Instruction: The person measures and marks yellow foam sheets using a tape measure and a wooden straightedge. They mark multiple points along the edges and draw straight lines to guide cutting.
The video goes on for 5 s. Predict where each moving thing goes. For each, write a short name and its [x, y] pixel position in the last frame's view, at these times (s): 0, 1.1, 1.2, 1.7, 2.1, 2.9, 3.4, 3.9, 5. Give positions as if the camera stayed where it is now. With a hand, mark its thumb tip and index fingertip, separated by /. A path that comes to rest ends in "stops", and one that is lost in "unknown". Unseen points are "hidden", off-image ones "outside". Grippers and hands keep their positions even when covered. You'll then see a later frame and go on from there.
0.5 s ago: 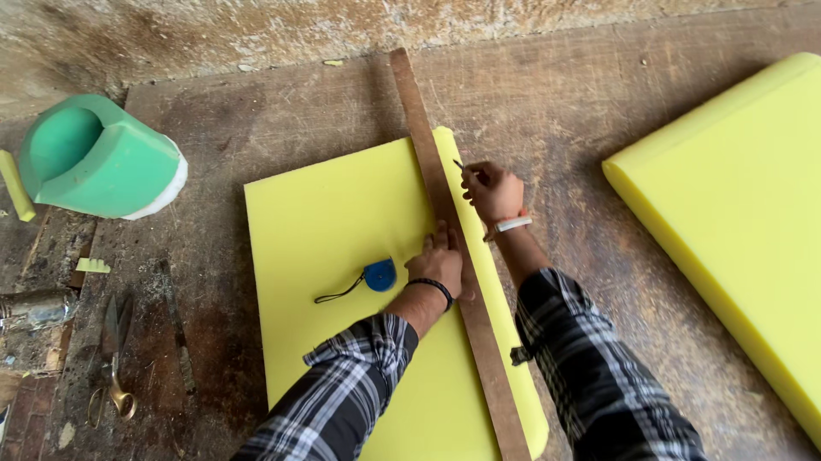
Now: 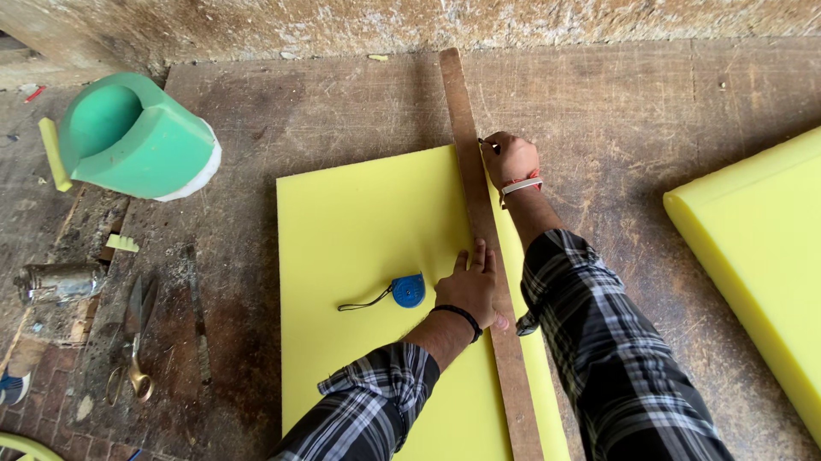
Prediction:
long wooden straightedge: [502, 320] [512, 382] [508, 365] [506, 338] [506, 336] [507, 325] [523, 403] [519, 374] [536, 370]
dark marking pen: [486, 142] [540, 358] [532, 302] [491, 138] [502, 150] [508, 220] outside outside [583, 329]
blue tape measure: [408, 291] [408, 291] [408, 291] [408, 291] [408, 291] [408, 291] [408, 291] [390, 293] outside
yellow foam sheet: [404, 320] [404, 320] [404, 320] [404, 320] [404, 320] [404, 320] [404, 320] [404, 320] [395, 394]
left hand: [503, 330]/[489, 248] [502, 318]/[487, 240] [502, 316]/[488, 238] [506, 329]/[488, 245] [507, 329]/[491, 244] [507, 323]/[493, 244] [509, 320]/[493, 241] [400, 310]/[388, 277] outside
right hand: [480, 142]/[483, 137] [534, 360]/[536, 358] [529, 301]/[528, 296] [492, 140]/[490, 132] [499, 154]/[498, 145] [512, 233]/[508, 222] outside outside [600, 350]/[605, 349]

